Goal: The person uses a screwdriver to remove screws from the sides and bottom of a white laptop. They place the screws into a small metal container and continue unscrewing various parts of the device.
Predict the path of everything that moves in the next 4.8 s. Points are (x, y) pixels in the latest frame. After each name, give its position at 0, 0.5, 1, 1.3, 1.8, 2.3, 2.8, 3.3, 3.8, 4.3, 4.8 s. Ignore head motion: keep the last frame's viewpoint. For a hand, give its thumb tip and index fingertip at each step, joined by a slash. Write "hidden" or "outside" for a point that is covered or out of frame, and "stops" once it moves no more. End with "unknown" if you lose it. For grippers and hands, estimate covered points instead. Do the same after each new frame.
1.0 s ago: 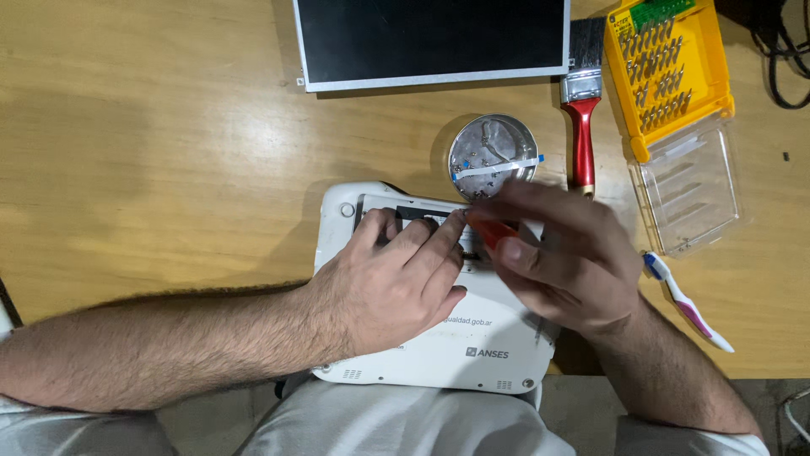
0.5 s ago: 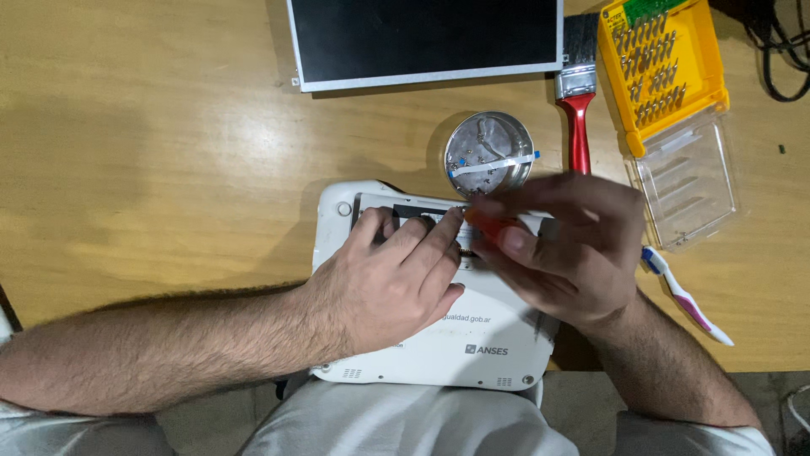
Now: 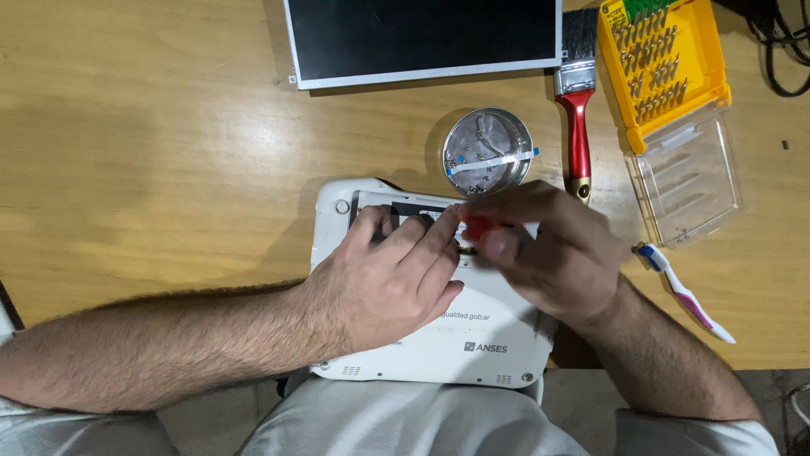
orange-red screwdriver: (477, 227) (493, 222) (488, 230) (483, 223) (463, 241) (456, 241) (470, 229) (472, 227) (470, 233) (478, 236) (412, 215)
left hand: (462, 284)/(440, 250) (466, 284)/(443, 249) (468, 282)/(442, 253) (428, 243)/(436, 227) (320, 165)/(343, 190) (352, 188)/(368, 203) (373, 215)/(384, 210) (392, 218)/(382, 222) (395, 223)/(383, 224) (369, 250)/(375, 180) (341, 241)/(346, 239)
right hand: (478, 237)/(488, 240) (483, 227)/(500, 229) (496, 233)/(505, 250) (478, 228)/(480, 212) (460, 256)/(494, 228) (444, 257)/(476, 231) (468, 237)/(498, 216) (470, 236)/(505, 216) (465, 247)/(500, 225) (474, 246)/(512, 218) (404, 220)/(410, 178)

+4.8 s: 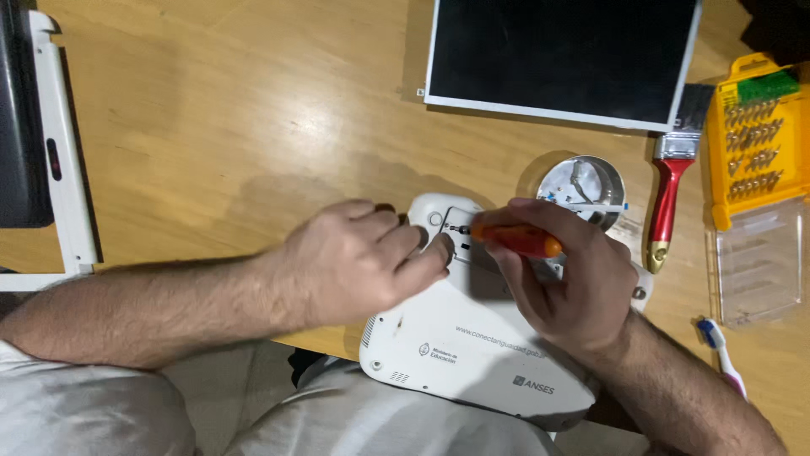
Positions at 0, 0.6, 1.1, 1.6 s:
orange-red screwdriver: (509, 237) (494, 240) (496, 232) (478, 235)
left hand: (424, 246)/(432, 245) (447, 272)/(443, 234) (445, 265)/(443, 230) (442, 267)/(441, 236)
right hand: (498, 240)/(517, 202) (481, 250)/(489, 214) (474, 247)/(483, 207) (462, 251)/(473, 236)

